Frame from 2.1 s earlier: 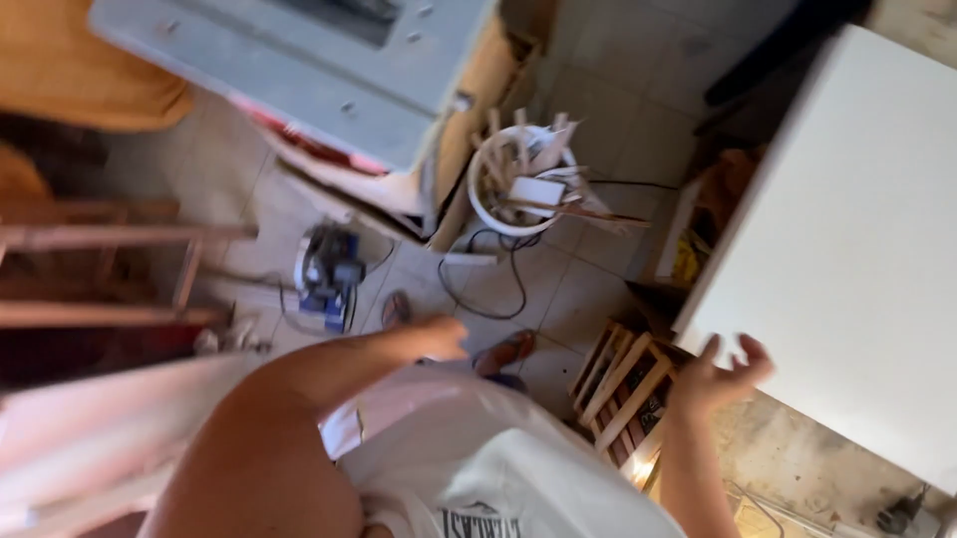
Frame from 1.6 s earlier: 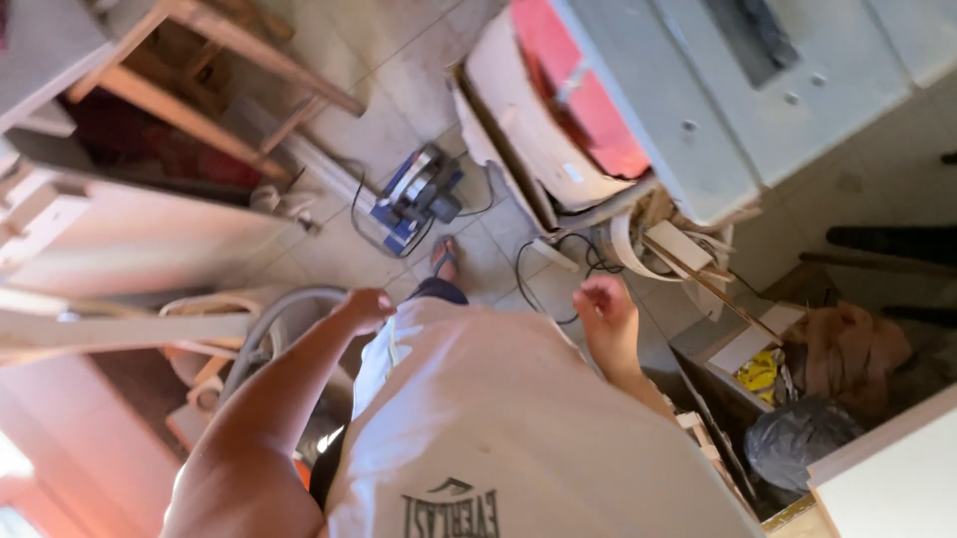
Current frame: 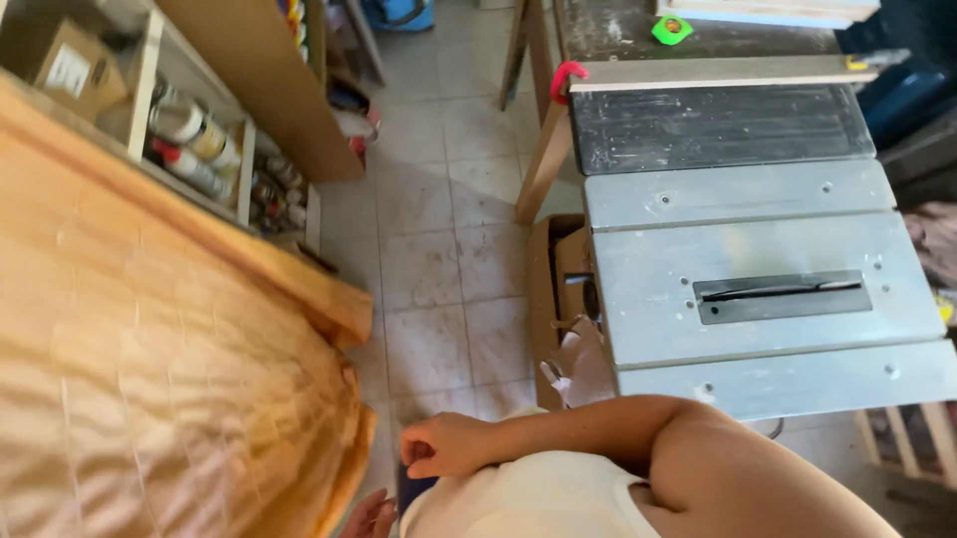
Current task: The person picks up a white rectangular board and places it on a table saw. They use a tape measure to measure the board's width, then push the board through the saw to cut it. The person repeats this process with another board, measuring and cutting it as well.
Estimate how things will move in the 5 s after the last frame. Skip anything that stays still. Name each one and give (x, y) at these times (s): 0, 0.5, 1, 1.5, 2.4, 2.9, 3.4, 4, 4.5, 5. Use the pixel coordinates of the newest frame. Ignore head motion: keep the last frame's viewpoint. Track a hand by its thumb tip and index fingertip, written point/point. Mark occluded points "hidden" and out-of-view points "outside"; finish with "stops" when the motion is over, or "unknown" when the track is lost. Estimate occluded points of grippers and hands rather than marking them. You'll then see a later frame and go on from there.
white rectangular board with stains: hidden hidden (787, 16) (787, 16) (804, 27) (757, 22) (670, 12) (645, 146) (645, 89) (623, 111)
left hand: (388, 505)/(383, 490) (393, 308)/(395, 299) (405, 220)/(404, 217) (519, 63)/(516, 68) (663, 1)/(658, 3) (588, 31)/(582, 38) (507, 94)/(505, 100) (550, 3)/(555, 6) (525, 40)/(527, 45) (582, 64)/(573, 82)
right hand: (411, 473)/(411, 465) (426, 327)/(429, 323) (484, 202)/(481, 196) (629, 167)/(637, 181) (652, 167)/(689, 198) (631, 138)/(633, 185) (602, 154)/(601, 165) (554, 243)/(549, 252) (570, 256)/(555, 289) (561, 255)/(547, 274)

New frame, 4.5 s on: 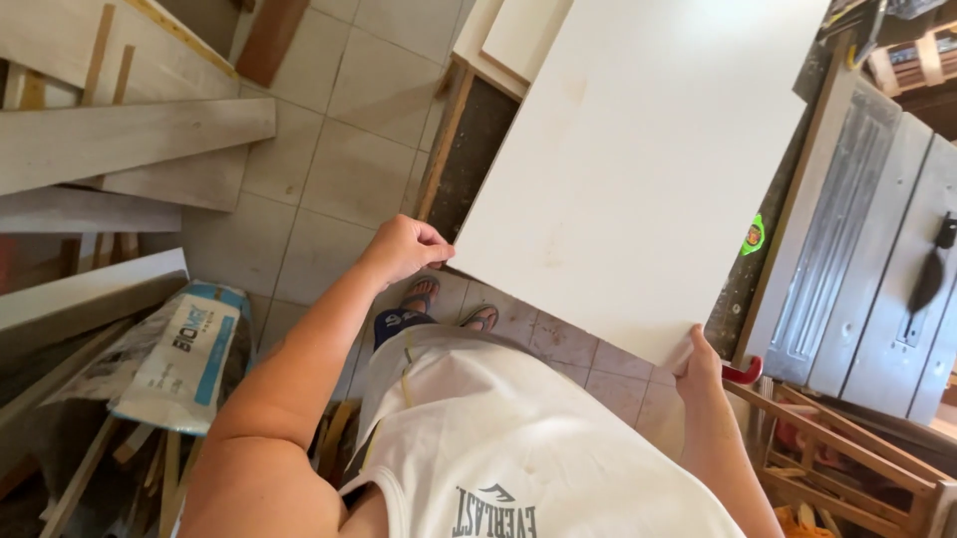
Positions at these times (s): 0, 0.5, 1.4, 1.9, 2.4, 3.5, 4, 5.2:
white rectangular board with stains: (636, 179) (605, 194) (750, 328) (773, 343) (770, 337) (753, 349) (749, 337) (769, 335)
left hand: (450, 253)/(450, 250) (476, 173)/(471, 183) (564, 257)/(562, 270) (591, 294)/(593, 306) (582, 324)/(581, 327) (621, 434)/(622, 432) (636, 431)/(639, 429) (657, 438)/(654, 431)
right hand: (695, 320)/(693, 335) (676, 319)/(668, 329) (713, 462)/(695, 458) (752, 469)/(732, 468) (758, 427)/(739, 428) (683, 311)/(702, 260) (682, 300)/(699, 244) (690, 295)/(705, 240)

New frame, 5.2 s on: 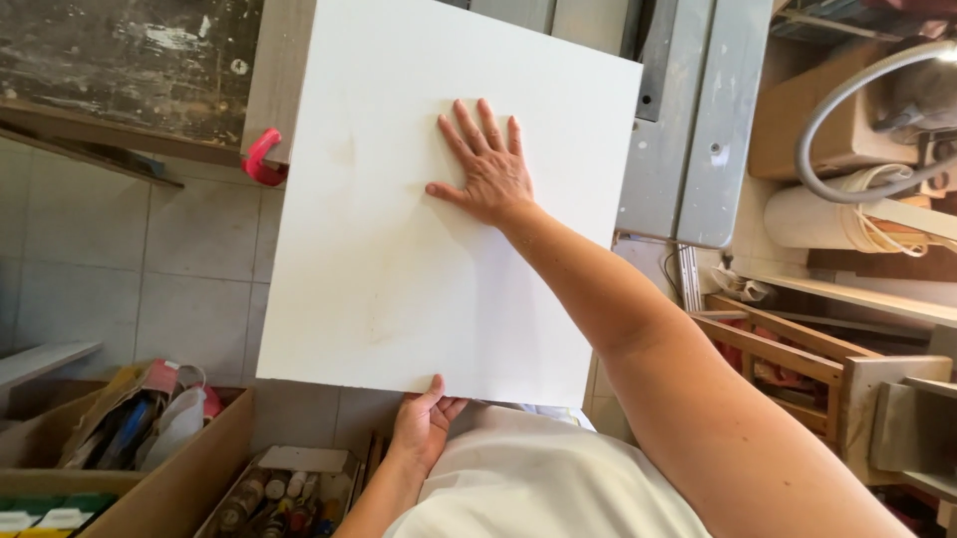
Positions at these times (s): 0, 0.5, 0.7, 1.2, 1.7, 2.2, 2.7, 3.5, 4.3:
white rectangular board with stains: (449, 202) (443, 220) (442, 217) (458, 213) (450, 217) (379, 141) (69, 50) (198, 35) outside
green tape measure: hidden hidden hidden hidden hidden hidden hidden (432, 110) (157, 216)
left hand: (442, 375)/(449, 368) (442, 375)/(449, 375) (440, 376)/(446, 378) (436, 389)/(446, 382) (457, 386)/(453, 373) (402, 349)/(387, 325) (208, 271)/(191, 252) (281, 199)/(278, 191) (210, 229)/(212, 228)
right hand: (426, 187)/(441, 117) (424, 189)/(441, 118) (426, 188)/(444, 118) (423, 201)/(438, 132) (599, 246)/(591, 264) (586, 188)/(566, 207) (361, 77)/(356, 108) (446, 136)/(453, 81) (155, 230)/(172, 203)

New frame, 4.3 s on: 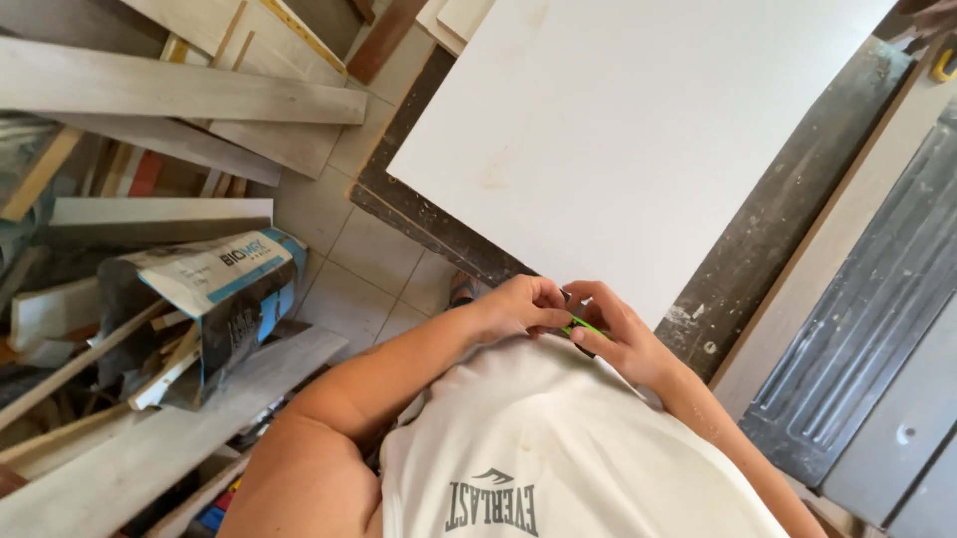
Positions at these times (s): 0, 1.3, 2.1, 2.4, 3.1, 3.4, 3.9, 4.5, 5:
white rectangular board with stains: (636, 120) (636, 120) (636, 120) (636, 120) (574, 79) (614, 92) (745, 117) outside outside
green tape measure: (586, 326) (684, 344) (701, 332) (699, 314) (783, 345) (772, 243) (752, 55) stops
left hand: (573, 321)/(564, 313) (409, 168)/(402, 169) (410, 164)/(410, 163) (432, 176)/(429, 165) (470, 201)/(465, 186) (465, 198)/(460, 195) (453, 108)/(428, 142) (460, 228)/(458, 240) (607, 320)/(578, 355)
right hand: (566, 328)/(564, 295) (687, 342)/(672, 352) (704, 331)/(692, 342) (697, 319)/(695, 327) (814, 316)/(802, 323) (797, 321)/(796, 331) (736, 254)/(735, 267) (858, 377)/(846, 385) (939, 501)/(915, 507)

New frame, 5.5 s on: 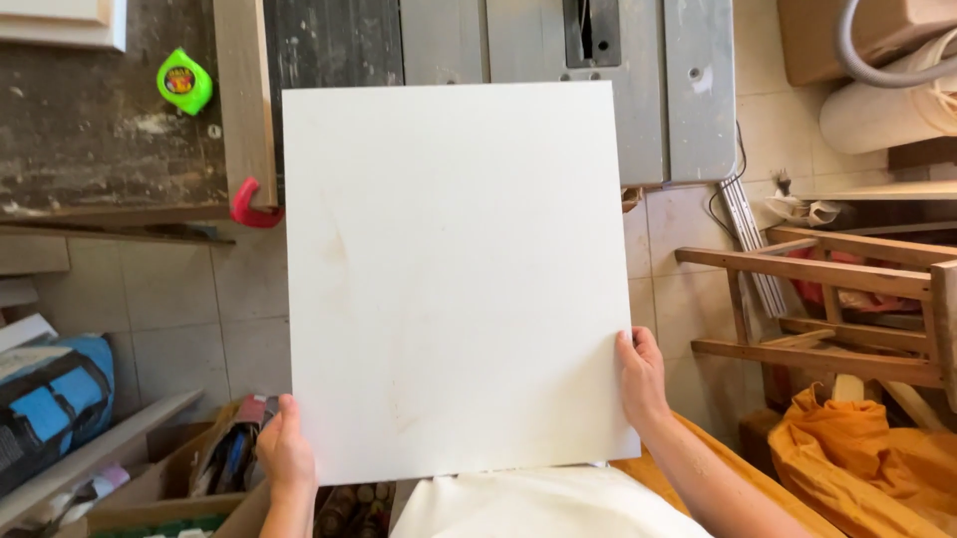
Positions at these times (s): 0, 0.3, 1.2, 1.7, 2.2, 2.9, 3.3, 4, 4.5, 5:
white rectangular board with stains: (458, 278) (466, 286) (382, 320) (370, 310) (366, 307) (361, 288) (364, 289) (361, 282) (359, 279) (358, 273)
left hand: (285, 391)/(308, 424) (303, 397)/(325, 412) (455, 443)/(463, 431) (455, 429)/(462, 420) (453, 425)/(461, 430) (452, 422)/(462, 426) (457, 418)/(461, 419) (450, 413)/(462, 409) (444, 406)/(456, 402) (444, 401)/(458, 396)
right hand: (624, 327)/(618, 341) (632, 317)/(630, 340) (381, 263)/(379, 197) (380, 247)/(381, 180) (377, 238)/(377, 172) (379, 230)/(380, 163) (380, 227)/(380, 160) (375, 221)/(377, 154) (369, 213)/(370, 145) (365, 207)/(369, 137)

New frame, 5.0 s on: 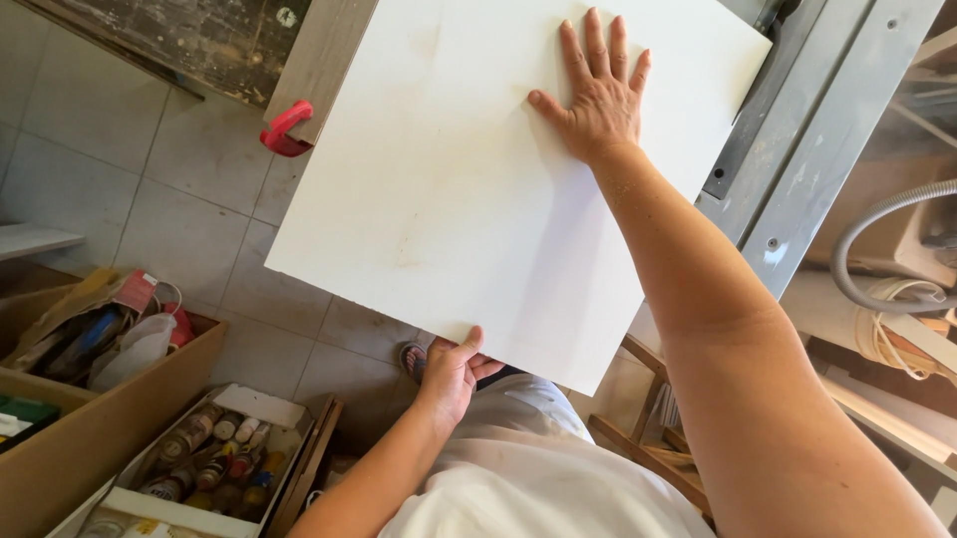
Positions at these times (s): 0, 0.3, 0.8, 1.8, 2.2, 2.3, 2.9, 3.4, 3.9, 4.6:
white rectangular board with stains: (516, 152) (521, 149) (528, 147) (531, 119) (520, 116) (522, 110) (503, 133) (515, 128) (522, 125) (516, 136)
left hand: (480, 328)/(490, 330) (475, 330)/(461, 350) (445, 299)/(508, 260) (438, 283)/(508, 232) (434, 276)/(510, 215) (434, 275)/(508, 212) (426, 266)/(481, 198) (426, 246)/(447, 175) (437, 235)/(457, 161) (446, 226)/(464, 150)
right hand: (527, 92)/(565, 23) (531, 86)/(570, 18) (532, 86)/(570, 19) (516, 231)/(531, 142) (491, 320)/(514, 205) (492, 315)/(512, 200) (487, 302)/(509, 187) (501, 290)/(523, 168) (511, 277)/(532, 153) (519, 269)/(543, 144)

